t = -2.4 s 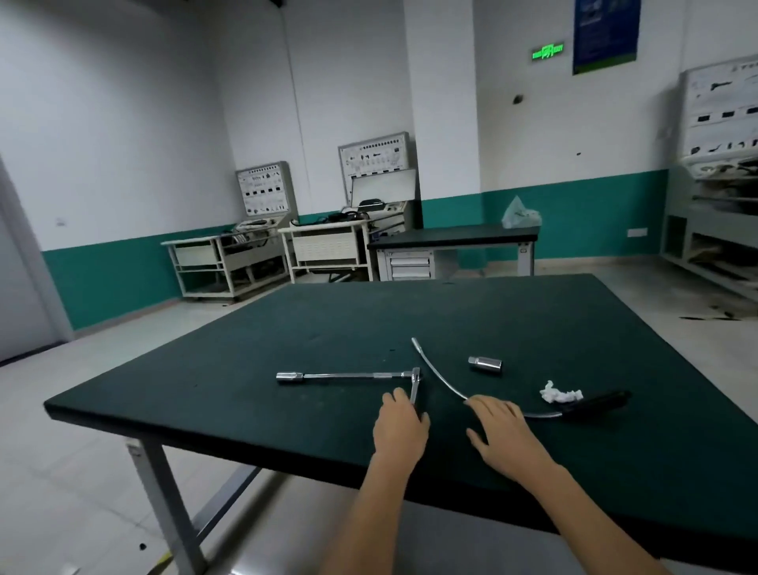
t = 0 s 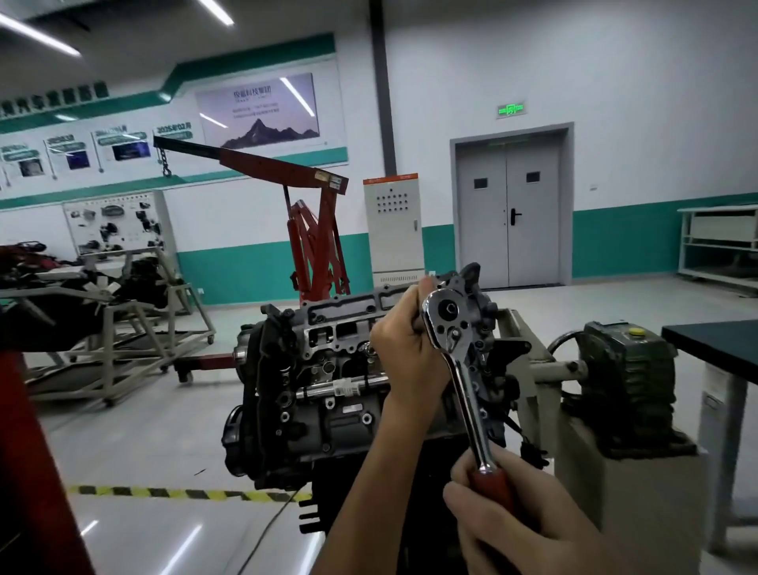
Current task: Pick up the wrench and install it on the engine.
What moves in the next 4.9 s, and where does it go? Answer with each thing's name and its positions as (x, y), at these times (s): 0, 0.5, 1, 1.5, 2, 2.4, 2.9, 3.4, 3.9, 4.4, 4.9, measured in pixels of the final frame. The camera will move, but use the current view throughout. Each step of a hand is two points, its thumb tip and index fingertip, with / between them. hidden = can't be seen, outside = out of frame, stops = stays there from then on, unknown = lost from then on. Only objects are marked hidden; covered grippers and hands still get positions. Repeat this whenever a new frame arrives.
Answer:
red-handled ratchet wrench with socket extension: hidden (467, 433) (419, 422) (373, 433) (399, 377) (363, 435) (388, 409) (404, 369) (373, 439) (385, 418) (396, 371)

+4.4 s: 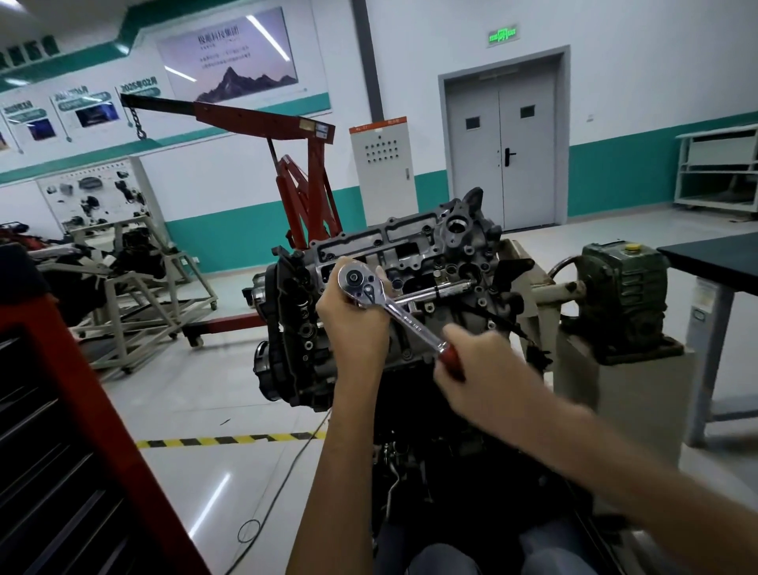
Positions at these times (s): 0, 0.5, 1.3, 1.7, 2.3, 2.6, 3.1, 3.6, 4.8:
red-handled ratchet wrench with socket extension: (407, 320) (414, 278) (418, 287) (398, 331) (379, 340) (415, 281) (382, 341) (397, 327) (414, 286)
left hand: (378, 269)/(375, 282) (375, 276)/(362, 288) (381, 280)/(370, 291) (378, 272)/(375, 279) (377, 269)/(369, 282) (378, 279)/(369, 286) (381, 276)/(377, 285) (375, 274)/(370, 287) (375, 283)/(364, 295)
right hand: (430, 359)/(445, 361) (458, 284)/(471, 277) (463, 299)/(473, 296) (412, 386)/(427, 386) (373, 405)/(388, 400) (465, 296)/(469, 282) (382, 405)/(395, 399) (415, 383)/(430, 380) (461, 287)/(469, 275)

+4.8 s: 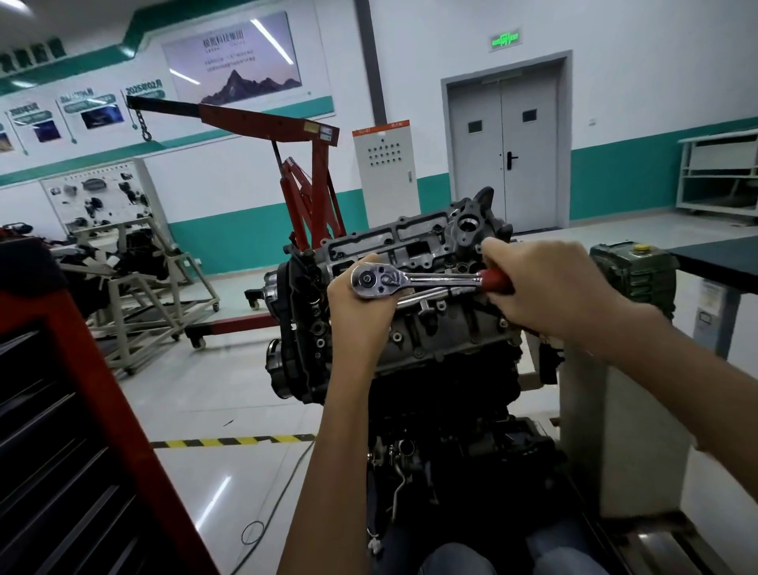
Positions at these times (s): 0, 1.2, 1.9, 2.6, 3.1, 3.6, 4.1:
red-handled ratchet wrench with socket extension: (432, 281) (407, 316) (411, 324) (410, 318) (418, 316) (440, 283) (442, 291)
left hand: (392, 279)/(384, 289) (381, 267)/(375, 289) (397, 267)/(388, 284) (388, 267)/(382, 284) (401, 258)/(393, 278) (409, 272)/(401, 285) (404, 249)/(405, 286)
right hand: (479, 283)/(487, 270) (446, 353)/(454, 347) (437, 371)/(447, 367) (439, 360)/(447, 353) (442, 360)/(454, 356) (484, 292)/(496, 282) (484, 309)/(488, 298)

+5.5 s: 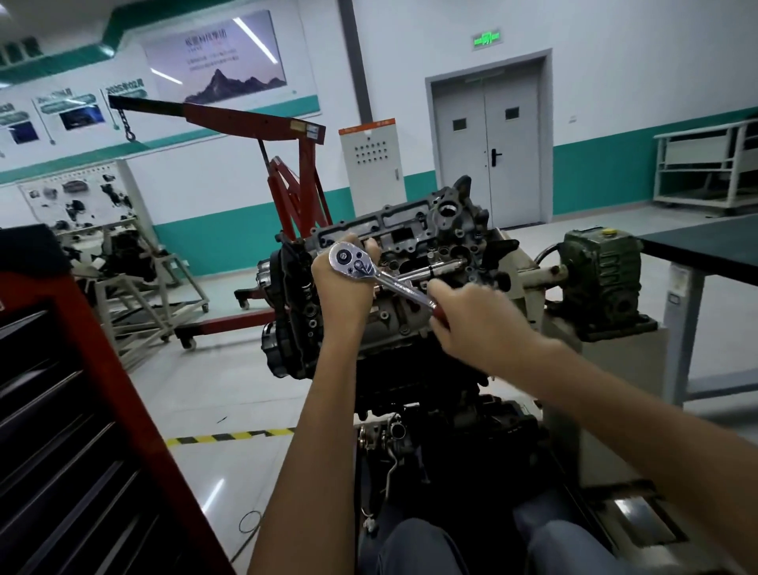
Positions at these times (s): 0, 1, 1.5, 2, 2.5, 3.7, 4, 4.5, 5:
red-handled ratchet wrench with socket extension: (394, 285) (402, 270) (399, 280) (383, 301) (394, 285) (400, 249) (381, 307) (408, 260) (396, 282)
left hand: (370, 244)/(365, 266) (372, 242)/(361, 267) (367, 248)/(364, 267) (367, 235)/(370, 251) (372, 242)/(362, 260) (367, 259)/(357, 266) (362, 247)/(359, 264) (373, 253)/(363, 268) (368, 255)/(362, 269)
right hand: (428, 312)/(435, 304) (445, 283)/(451, 276) (440, 295)/(445, 289) (401, 348)/(412, 342) (423, 320)/(436, 314) (439, 238)/(442, 222) (387, 360)/(401, 357) (451, 259)/(461, 247) (435, 302)/(443, 293)

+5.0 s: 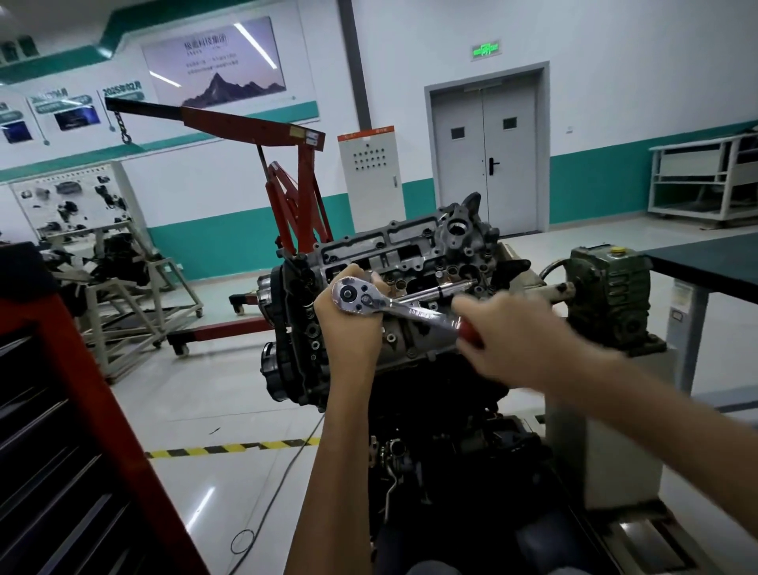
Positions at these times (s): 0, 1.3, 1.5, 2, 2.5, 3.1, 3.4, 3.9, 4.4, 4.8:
red-handled ratchet wrench with socket extension: (410, 312) (408, 346) (436, 301) (395, 348) (413, 310) (438, 282) (405, 344) (442, 290) (418, 336) (422, 319)
left hand: (379, 281)/(375, 298) (408, 273)/(401, 300) (398, 280)/(389, 303) (379, 275)/(374, 297) (381, 280)/(372, 298) (403, 286)/(391, 310) (392, 272)/(390, 291) (405, 284)/(393, 306) (397, 279)/(392, 306) (396, 277)/(384, 299)
right hand: (452, 334)/(460, 324) (412, 404)/(420, 403) (478, 304)/(487, 298) (406, 398)/(421, 395) (455, 318)/(469, 312) (484, 268)/(483, 253) (406, 396)/(414, 392) (482, 290)/(499, 279) (446, 378)/(461, 380) (460, 350)/(479, 345)

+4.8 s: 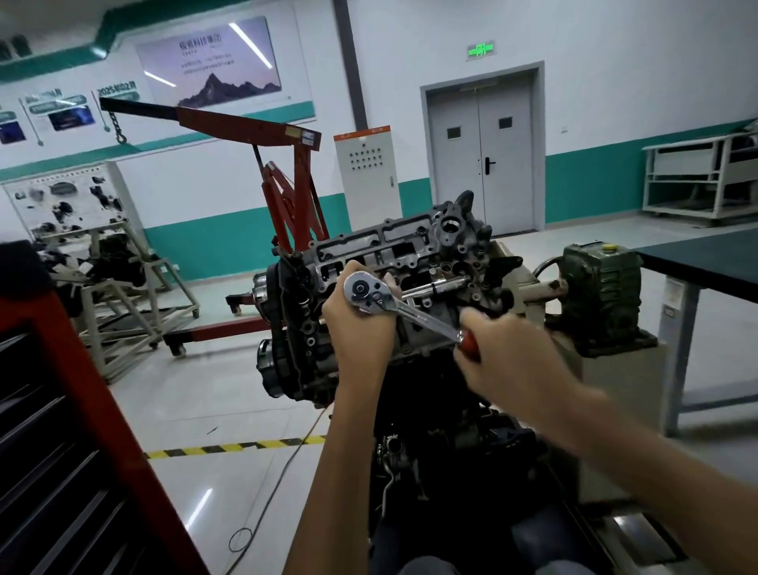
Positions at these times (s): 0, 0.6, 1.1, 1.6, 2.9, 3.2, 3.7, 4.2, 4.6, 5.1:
red-handled ratchet wrench with socket extension: (415, 314) (429, 295) (425, 330) (406, 342) (434, 287) (411, 341) (432, 300) (403, 325) (407, 325) (432, 295)
left hand: (389, 273)/(377, 295) (392, 285)/(382, 304) (405, 288)/(399, 299) (396, 271)/(390, 290) (394, 286)/(384, 301) (400, 273)/(414, 269) (399, 288)/(386, 301) (379, 289)/(374, 300) (386, 282)/(377, 292) (398, 288)/(401, 302)
right hand: (451, 344)/(469, 339) (478, 294)/(486, 286) (450, 370)/(462, 369) (410, 394)/(425, 401) (486, 285)/(488, 275) (405, 400)/(419, 406) (481, 304)/(486, 293) (445, 354)/(452, 349) (438, 361)/(449, 355) (476, 300)/(485, 290)

